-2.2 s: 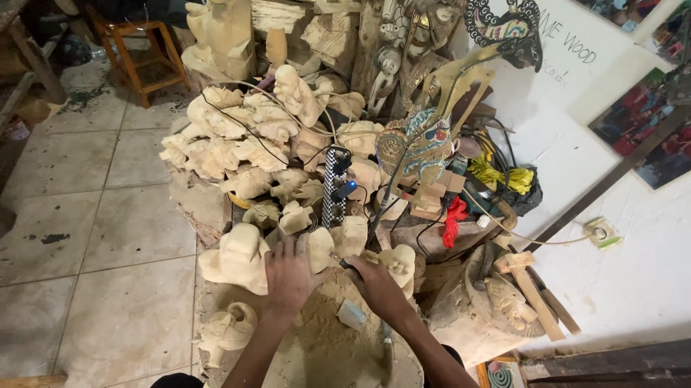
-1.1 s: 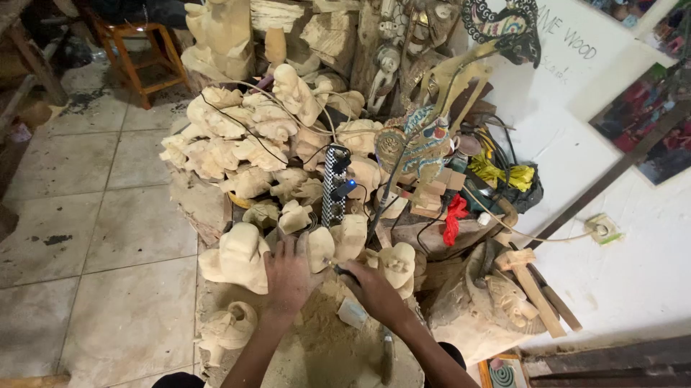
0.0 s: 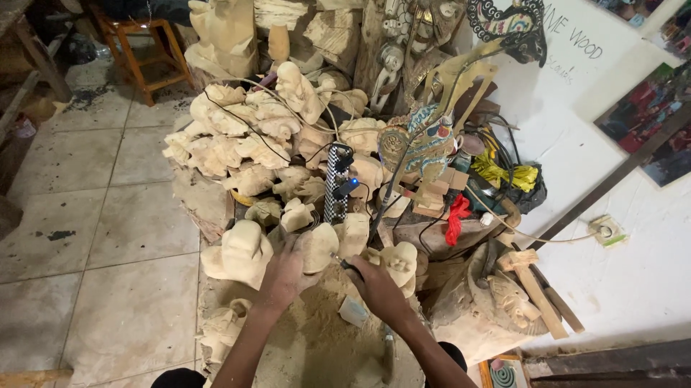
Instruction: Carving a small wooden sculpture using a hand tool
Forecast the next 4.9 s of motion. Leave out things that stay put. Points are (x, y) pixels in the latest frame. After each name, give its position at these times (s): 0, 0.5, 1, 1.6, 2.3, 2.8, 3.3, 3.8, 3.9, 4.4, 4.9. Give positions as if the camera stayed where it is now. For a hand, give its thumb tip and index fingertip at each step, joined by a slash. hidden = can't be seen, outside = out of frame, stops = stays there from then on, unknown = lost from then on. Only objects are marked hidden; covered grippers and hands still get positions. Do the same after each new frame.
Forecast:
small pale wooden sculpture: (311, 252) (313, 251) (312, 251) (315, 261) (316, 262) (316, 263) (318, 268) (325, 269) stops
black rotary carving tool: (352, 269) (349, 271) (347, 274) (357, 250) (358, 254) (351, 254) (345, 257) (357, 257) (354, 258) (355, 256) (361, 253)
left hand: (330, 273)/(308, 232) (327, 273)/(308, 230) (330, 273)/(307, 229) (318, 284)/(313, 243) (318, 284)/(313, 244) (320, 284)/(315, 244) (324, 288)/(313, 233) (340, 293)/(324, 237) (331, 292)/(320, 237) (329, 287)/(318, 241) (325, 288)/(318, 242)
right hand: (346, 270)/(344, 270) (345, 273)/(344, 276) (341, 276)/(340, 282) (351, 246)/(348, 239) (350, 255)/(350, 237) (342, 254)/(339, 243) (337, 258)/(329, 242) (348, 256)/(345, 255) (347, 258)/(342, 254) (346, 256)/(345, 262) (352, 255)/(347, 252)

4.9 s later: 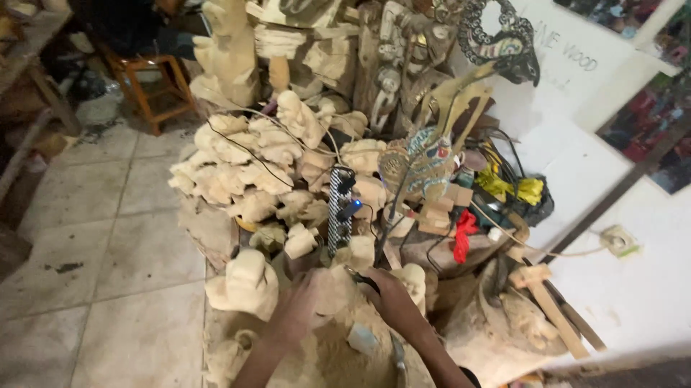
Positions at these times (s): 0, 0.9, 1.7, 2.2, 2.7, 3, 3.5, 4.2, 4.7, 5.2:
black rotary carving tool: (366, 281) (370, 285) (378, 291) (381, 290) (368, 297) (369, 290) (366, 290) (370, 287) (362, 292) (361, 293)
left hand: (332, 317)/(323, 270) (344, 320)/(328, 275) (331, 314)/(318, 272) (310, 301)/(295, 286) (296, 301)/(296, 296) (298, 297)/(303, 290) (336, 311)/(311, 276) (352, 298)/(335, 270) (345, 300)/(325, 271) (343, 296)/(320, 270)
right hand: (357, 284)/(352, 279) (360, 287)/(357, 277) (369, 293)/(367, 284) (374, 289)/(370, 275) (362, 289)/(356, 279) (364, 286)/(357, 271) (362, 291)/(357, 284) (364, 292)/(357, 277) (352, 293)/(353, 291) (349, 296)/(347, 297)

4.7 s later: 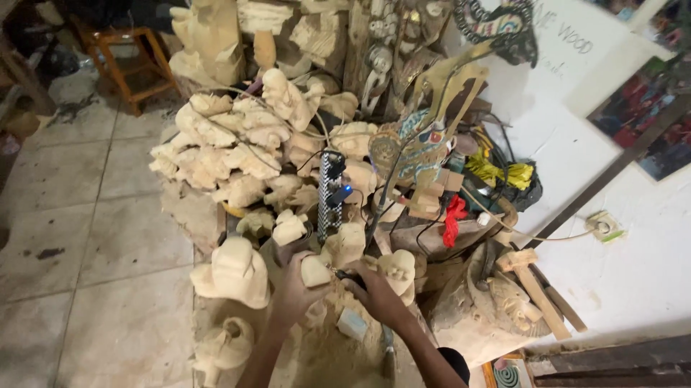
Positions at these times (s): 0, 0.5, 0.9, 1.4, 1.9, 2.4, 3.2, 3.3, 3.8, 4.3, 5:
left hand: (335, 286)/(314, 257) (333, 282)/(309, 256) (333, 283)/(309, 256) (333, 280)/(309, 255) (315, 274)/(309, 254) (318, 273)/(305, 256) (301, 257)/(310, 247) (302, 256)/(311, 249) (301, 255)/(312, 247) (300, 253)/(316, 244) (294, 250)/(311, 243)

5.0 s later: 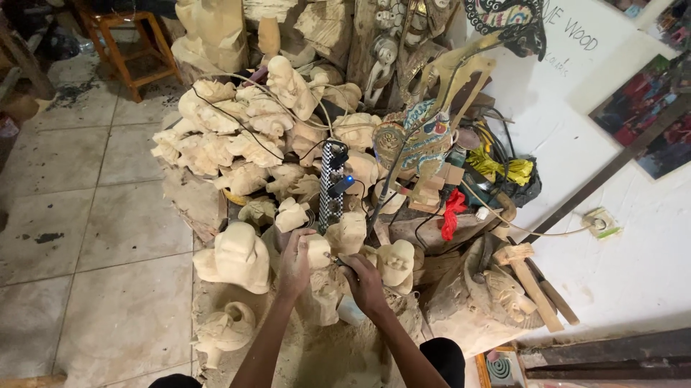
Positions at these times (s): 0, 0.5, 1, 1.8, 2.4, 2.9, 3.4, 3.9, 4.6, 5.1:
left hand: (298, 236)/(314, 231) (300, 235)/(316, 229) (302, 238)/(316, 233) (305, 241)/(317, 233) (304, 240)/(317, 234) (306, 242)/(317, 233) (310, 236)/(323, 231) (309, 233)/(324, 229) (317, 232)/(333, 230) (318, 233)/(332, 232)

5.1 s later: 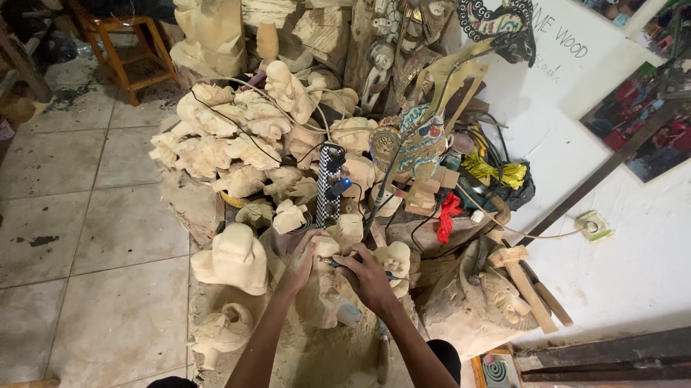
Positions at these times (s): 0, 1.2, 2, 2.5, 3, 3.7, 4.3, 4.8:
black rotary carving tool: (343, 265) (345, 269) (345, 269) (351, 268) (349, 271) (352, 275) (356, 270) (359, 268)
left hand: (315, 235)/(328, 234) (310, 235)/(326, 231) (306, 240)/(320, 238) (316, 249)/(320, 240) (335, 285)/(319, 246) (335, 266)/(323, 240) (333, 270)/(314, 242) (329, 268)/(312, 239)
right hand: (337, 264)/(336, 262) (339, 265)/(342, 266) (341, 271)/(339, 261) (347, 269)/(345, 262) (343, 266)/(340, 265) (344, 273)/(343, 269) (349, 268)/(348, 261) (355, 266)/(355, 257)

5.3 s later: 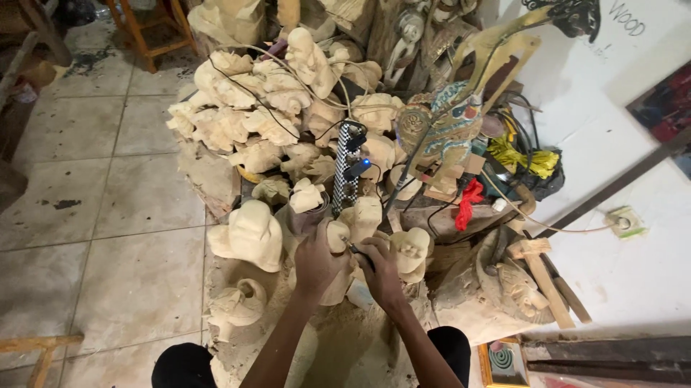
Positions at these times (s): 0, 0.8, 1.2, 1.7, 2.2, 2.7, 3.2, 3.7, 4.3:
small pale wooden sculpture: (335, 263) (336, 264) (332, 264) (321, 262) stops
black rotary carving tool: (363, 255) (363, 257) (371, 261) (357, 277) (357, 275) (357, 276) (356, 274) (355, 276) (349, 278)
left hand: (345, 250)/(329, 220) (347, 252)/(330, 221) (350, 250)/(334, 222) (325, 234)/(314, 218) (321, 234)/(314, 221) stops
right hand: (355, 253)/(356, 250) (356, 255)/(357, 253) (363, 253)/(364, 253) (350, 279)/(348, 268) (350, 273)/(351, 268) (351, 271)/(352, 269) (349, 269)/(349, 263) (349, 272)/(347, 265) (345, 278)/(344, 272)

